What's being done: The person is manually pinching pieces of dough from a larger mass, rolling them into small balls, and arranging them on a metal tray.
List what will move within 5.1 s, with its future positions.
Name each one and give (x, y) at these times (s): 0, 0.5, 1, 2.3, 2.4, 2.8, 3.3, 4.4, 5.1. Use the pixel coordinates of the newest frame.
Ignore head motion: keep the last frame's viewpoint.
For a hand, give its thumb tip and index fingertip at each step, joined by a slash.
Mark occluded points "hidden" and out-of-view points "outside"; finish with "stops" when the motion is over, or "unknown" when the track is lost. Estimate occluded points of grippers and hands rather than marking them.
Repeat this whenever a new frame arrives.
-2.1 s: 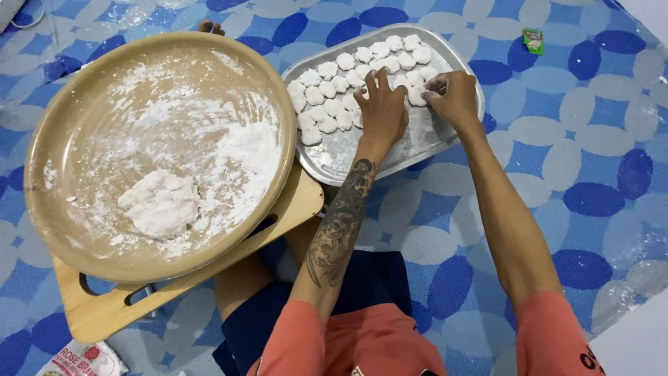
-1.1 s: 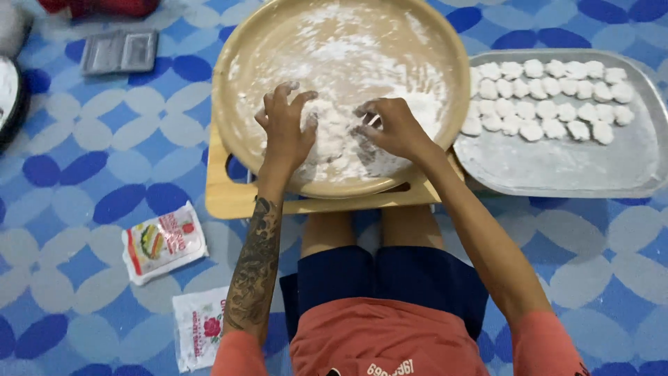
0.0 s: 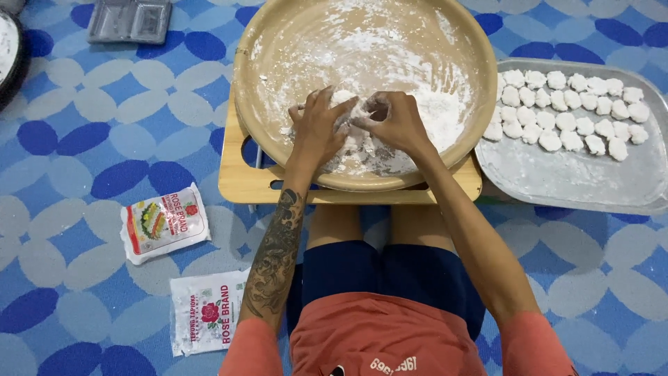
small piece of white dough: hidden hidden hidden (368, 123) (372, 126) (392, 124) (422, 101) (431, 132) (423, 126)
left hand: (343, 130)/(355, 104) (341, 130)/(355, 106) (342, 130)/(356, 106) (343, 130)/(355, 108) (342, 130)/(355, 108) (343, 129)/(354, 107) (344, 129)/(355, 106) (346, 116)/(355, 82) (388, 122)/(402, 95)
right hand: (355, 122)/(363, 109) (369, 129)/(371, 121) (371, 130)/(367, 122) (365, 135)/(364, 118) (371, 133)/(369, 121) (380, 136)/(386, 121) (412, 114)/(421, 96) (434, 133)/(429, 130) (414, 136)/(419, 121)

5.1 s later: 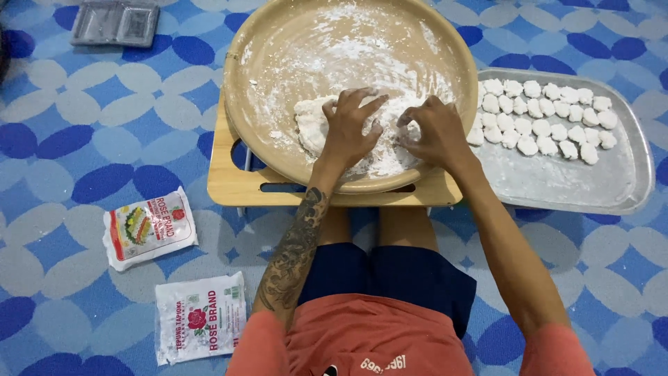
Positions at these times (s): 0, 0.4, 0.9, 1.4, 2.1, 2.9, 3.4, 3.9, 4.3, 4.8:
small piece of white dough: (408, 129) (395, 108) (385, 115) (392, 124) (378, 137) (388, 118) (382, 125) (383, 141) (390, 126) (387, 125)
left hand: (374, 126)/(387, 100) (383, 124)/(388, 106) (384, 121)/(381, 105) (366, 109)/(368, 95) (354, 103)/(358, 86) (386, 126)/(385, 110) (380, 128)/(382, 122) (375, 140)/(379, 137) (391, 134)/(382, 117) (387, 135)/(376, 109)
right hand: (400, 139)/(404, 124) (395, 114)/(405, 103) (382, 122)/(392, 110) (379, 127)/(383, 121) (381, 135)/(377, 136) (388, 120)/(392, 115) (379, 134)/(388, 124) (384, 148)/(390, 145) (391, 130)/(400, 124) (392, 127)/(396, 123)

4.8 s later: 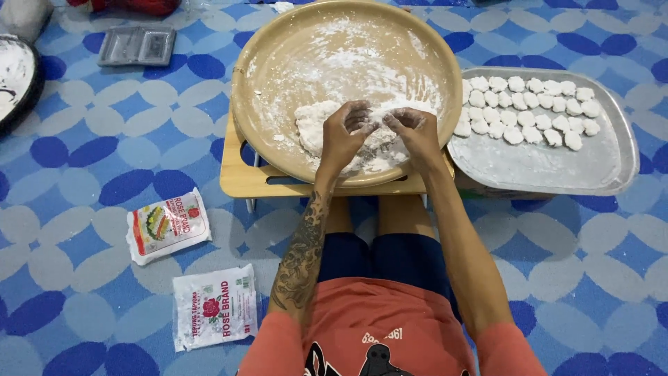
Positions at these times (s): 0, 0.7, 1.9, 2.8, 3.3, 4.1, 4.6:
left hand: (378, 124)/(367, 102) (379, 123)/(375, 112) (374, 119)/(374, 112) stops

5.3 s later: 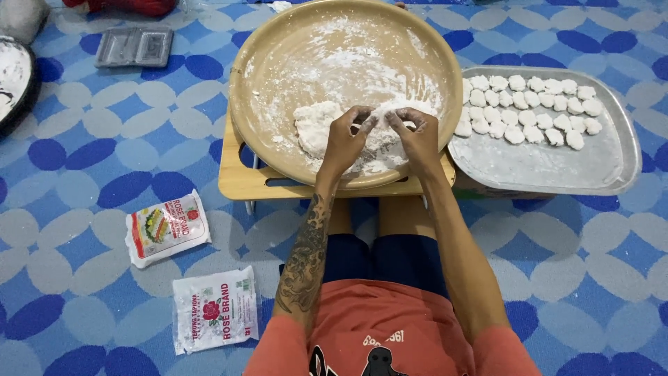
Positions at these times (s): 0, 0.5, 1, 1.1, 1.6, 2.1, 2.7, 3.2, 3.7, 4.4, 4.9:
left hand: (377, 119)/(376, 110) (379, 123)/(368, 100) (381, 122)/(371, 104) (377, 121)/(372, 107) (378, 118)/(363, 93) stops

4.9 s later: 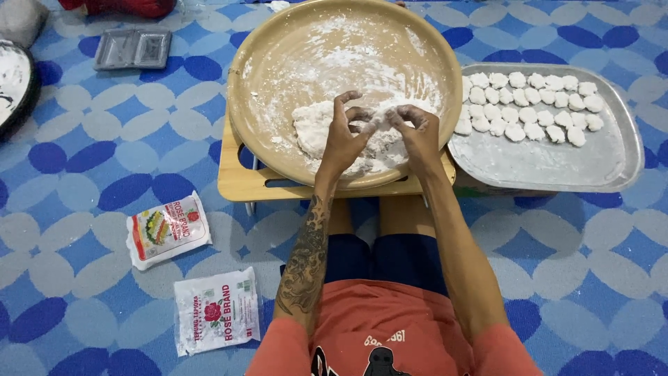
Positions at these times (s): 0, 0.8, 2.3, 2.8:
right hand: (387, 111)/(390, 110) (379, 115)/(384, 112) (375, 121)/(385, 106) (379, 116)/(387, 113)

